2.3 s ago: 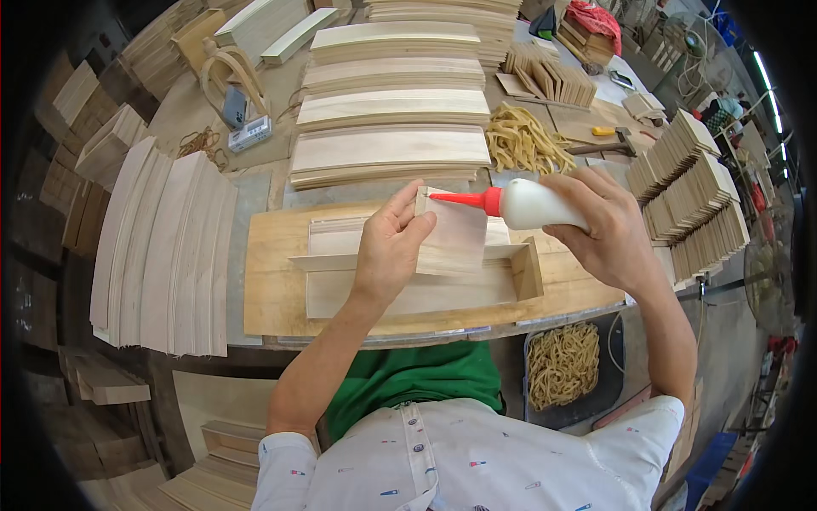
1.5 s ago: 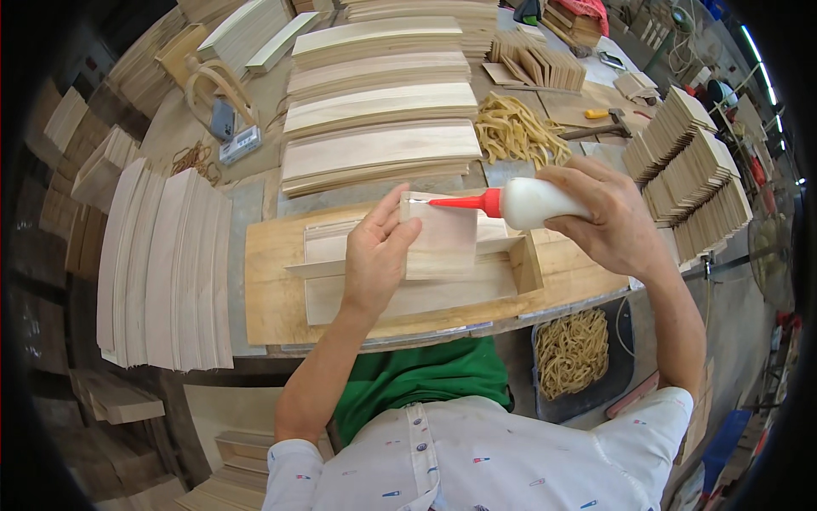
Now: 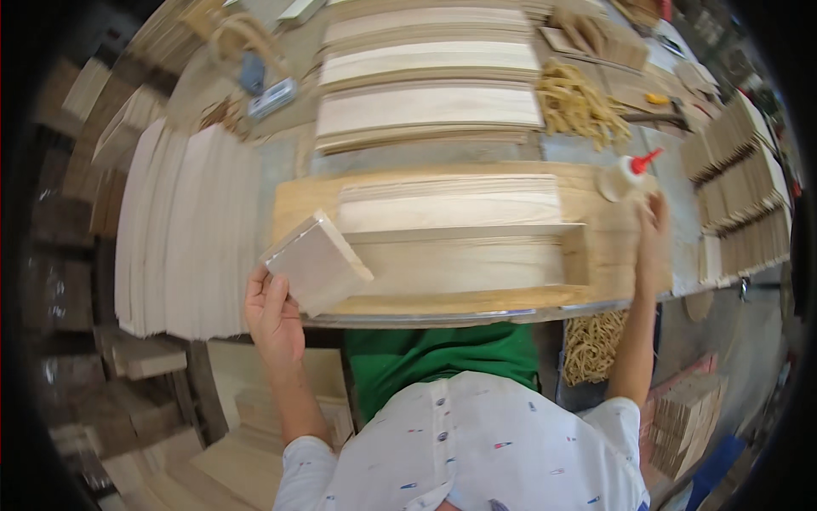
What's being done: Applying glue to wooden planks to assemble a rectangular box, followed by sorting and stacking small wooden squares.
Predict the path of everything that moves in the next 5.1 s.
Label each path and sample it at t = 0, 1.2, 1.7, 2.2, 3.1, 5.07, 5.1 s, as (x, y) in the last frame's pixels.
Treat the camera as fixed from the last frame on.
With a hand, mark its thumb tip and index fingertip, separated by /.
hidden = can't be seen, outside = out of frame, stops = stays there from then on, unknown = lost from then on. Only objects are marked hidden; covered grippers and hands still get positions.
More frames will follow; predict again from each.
long pale wooden plank: (449, 204) (449, 204) (449, 204) (449, 204) (461, 177) (478, 253) (478, 254)
left hand: (278, 282)/(271, 258) (315, 290)/(291, 269) (326, 288)/(302, 266) (317, 285)/(289, 252) (392, 170)/(394, 153) (404, 300)/(430, 228) (404, 299)/(430, 228)
right hand: (643, 205)/(655, 193) (629, 260)/(630, 234) (602, 265)/(600, 245) (618, 266)/(611, 247) (655, 293)/(651, 274) (588, 301)/(593, 212) (588, 300)/(591, 212)

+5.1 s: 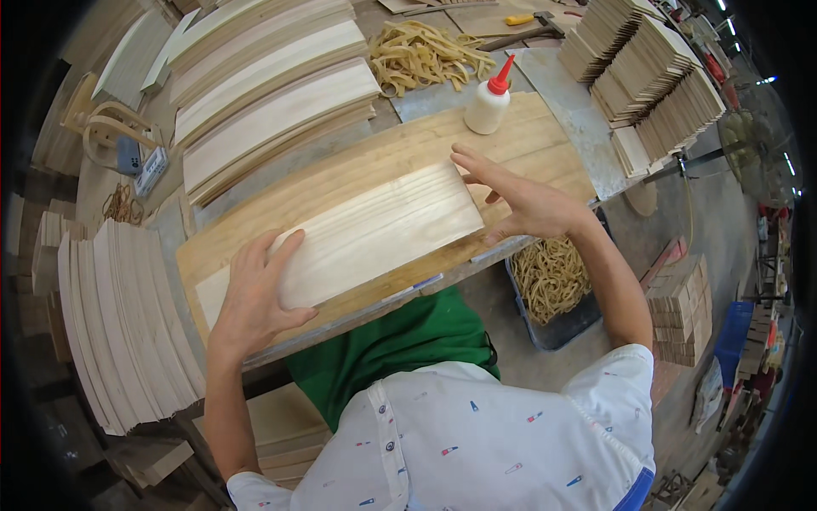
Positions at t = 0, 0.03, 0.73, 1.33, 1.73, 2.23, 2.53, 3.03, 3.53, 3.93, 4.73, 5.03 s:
small square wooden end piece: hidden hidden hidden hidden hidden hidden hidden hidden hidden (197, 288) (221, 294) (225, 293)
long rectangular wooden box: (355, 245) (355, 246) (346, 253) (333, 253) (331, 257) (325, 258) (347, 251) (343, 257) (362, 289) (336, 221) (338, 242) (342, 241)
long pale wooden plank: (351, 243) (351, 243) (342, 252) (319, 257) (317, 260) (311, 260) (338, 253) (335, 258) (357, 291) (346, 262) (345, 276) (350, 276)
left hand: (301, 315)/(293, 238) (301, 314)/(294, 238) (257, 337)/(219, 248) (242, 350)/(207, 266) (247, 354)/(201, 273) (244, 352)/(204, 276) (220, 310)/(224, 288) (212, 311)/(229, 296) (230, 350)/(243, 331) (234, 327)/(193, 257) (222, 311)/(218, 274) (231, 312)/(224, 277)
right hand: (492, 244)/(457, 152) (491, 244)/(455, 152) (501, 236)/(455, 160) (504, 239)/(461, 155) (504, 241)/(461, 156) (487, 238)/(460, 157) (503, 179)/(498, 185) (480, 169)/(466, 184) (491, 210)/(475, 212) (495, 208)/(466, 118) (496, 193)/(484, 160) (497, 196)/(485, 164)

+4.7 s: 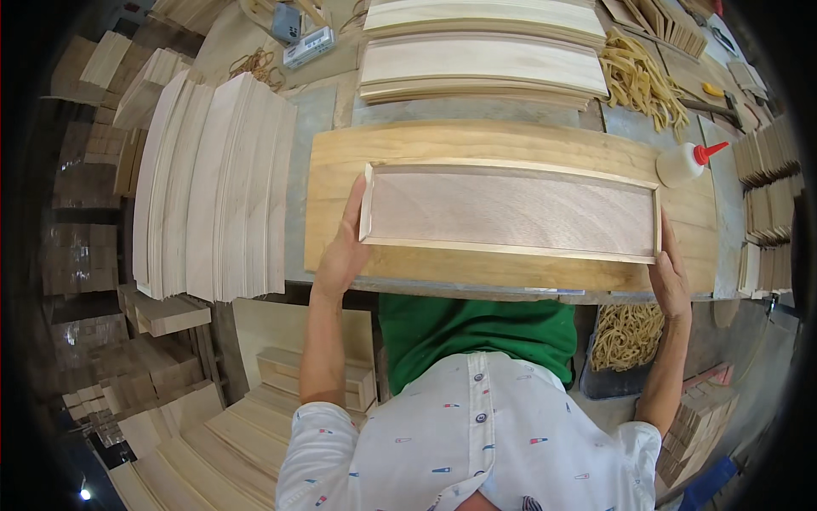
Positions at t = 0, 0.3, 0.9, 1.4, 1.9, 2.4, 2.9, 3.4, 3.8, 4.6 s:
yellow rubber band: hidden hidden hidden hidden (642, 76) (655, 48) (605, 143) (500, 270) (509, 197) hidden
left hand: (357, 221)/(365, 180) (364, 225)/(369, 185) (368, 209)/(371, 159) (308, 192)/(322, 164) (315, 279)/(312, 261) (311, 280)/(308, 264) (532, 172)/(533, 104) (356, 272)/(358, 236) (361, 205)/(358, 163) (363, 162)/(373, 157)
right hand: (663, 250)/(657, 211) (661, 252)/(656, 214) (652, 253)/(644, 224) (665, 147)/(662, 136) (640, 83)/(648, 88) (661, 31)/(658, 30) (608, 125)/(598, 113) (656, 275)/(648, 253) (673, 215)/(668, 187) (657, 191)/(648, 184)

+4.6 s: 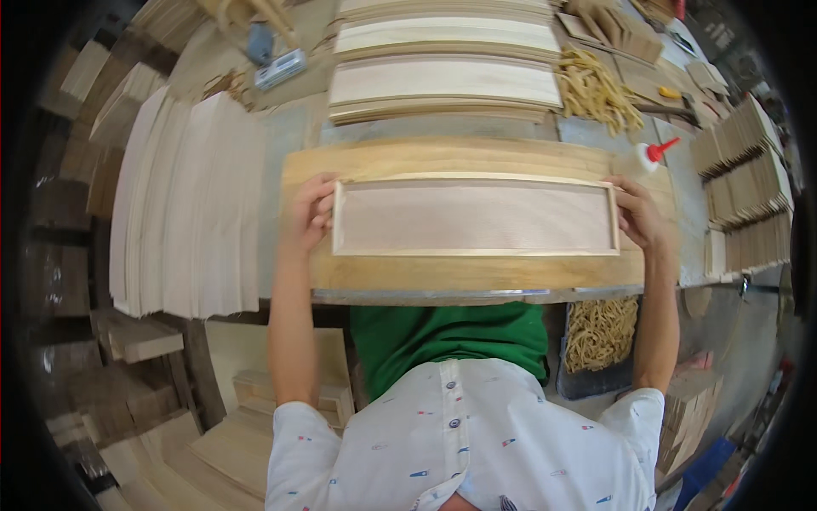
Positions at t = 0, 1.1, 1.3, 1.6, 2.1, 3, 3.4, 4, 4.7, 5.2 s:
small square wooden end piece: (337, 217) hidden hidden (335, 237) (330, 241) (342, 234) (340, 235) (328, 234) stops
long rectangular wooden box: (475, 216) (477, 197) (471, 208) (475, 228) (462, 233) (476, 228) (470, 230) (475, 231) (466, 233) (465, 231)
long pale wooden plank: (475, 253) (479, 197) (473, 211) (472, 196) (460, 196) (473, 193) (471, 195) (474, 198) (465, 198) (466, 193)
left hand: (330, 182)/(339, 177) (277, 218)/(301, 188) (307, 236)/(302, 172) (347, 289)/(325, 208) (351, 283)/(337, 207) (361, 279)/(339, 200) (349, 292)/(343, 189) (336, 252)/(308, 184) (332, 206)/(310, 186) (597, 262)/(587, 247)
right hand: (612, 190)/(603, 184) (632, 191)/(606, 180) (626, 216)/(612, 166) (619, 269)/(607, 191) (551, 229)/(520, 219) (404, 241)/(392, 237) (581, 261)/(584, 175) (593, 242)/(614, 179) (588, 202)/(598, 181) (585, 193)/(594, 181)

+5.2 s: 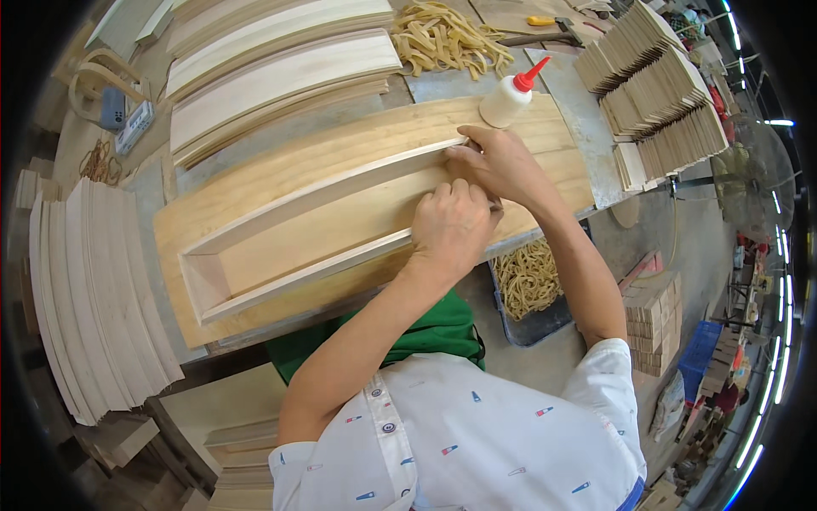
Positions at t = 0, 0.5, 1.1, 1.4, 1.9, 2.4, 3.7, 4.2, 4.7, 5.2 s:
yellow rubber band: hidden hidden (428, 28) (439, 17) (396, 72) (322, 255) hidden hidden hidden hidden
left hand: (490, 219)/(472, 206) (482, 241)/(467, 213) (245, 362)/(240, 348) (250, 350)/(245, 340) (274, 262)/(232, 215) (183, 324)/(172, 290) (239, 309)/(199, 230) (237, 309)/(211, 228) (249, 310)/(219, 226) (221, 292)/(199, 245)
right hand: (452, 151)/(463, 134) (477, 128)/(472, 116) (426, 31)/(434, 33) outside (393, 26)/(388, 36) (533, 173)/(523, 150) (473, 214)/(464, 122) (470, 221)/(425, 141) (476, 231)/(437, 149) (471, 148)/(467, 137)

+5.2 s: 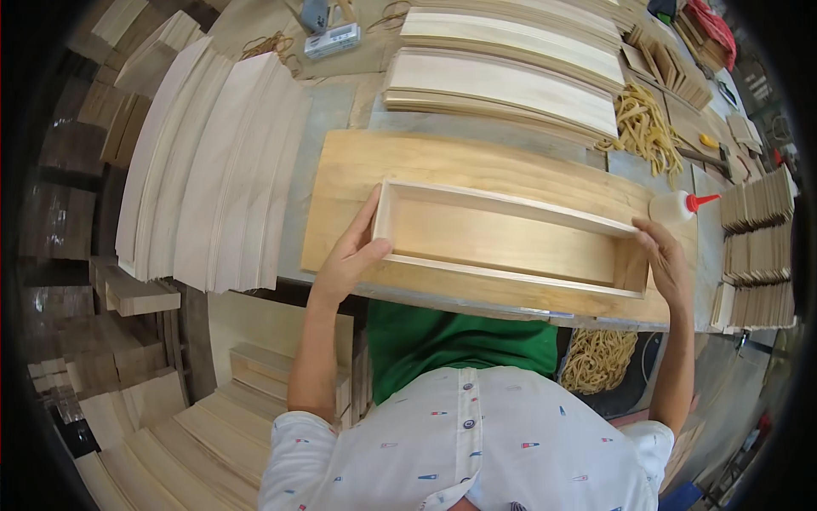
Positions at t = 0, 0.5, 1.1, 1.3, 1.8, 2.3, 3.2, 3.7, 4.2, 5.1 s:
small square wooden end piece: (384, 217) (378, 221) (399, 219) (398, 224) (416, 222) (430, 224) (464, 231) (410, 215) (385, 220) hidden
long rectangular wooden box: (513, 238) (509, 237) (526, 247) (525, 245) (530, 253) (545, 250) (530, 237) (505, 246) (508, 242) (520, 246)
long pale wooden plank: (517, 207) (513, 206) (537, 211) (533, 210) (543, 214) (560, 216) (536, 208) (506, 208) (514, 209) (528, 211)
left hand: (390, 243)/(381, 188) (373, 243)/(373, 197) (360, 247)/(358, 211) (378, 208)/(376, 170) (410, 190)/(408, 184) (462, 200)/(457, 171) (629, 242)/(643, 224) (623, 241)/(640, 221) (359, 239)/(355, 218) (415, 267)/(439, 185)
right hand: (639, 236)/(636, 223) (648, 237)/(645, 215) (656, 231)/(635, 225) (645, 231)/(630, 227) (640, 239)/(630, 238) (636, 230)/(629, 237) (633, 271)/(631, 246) (641, 261)/(639, 239) (643, 233)/(632, 230) (612, 297)/(617, 219)

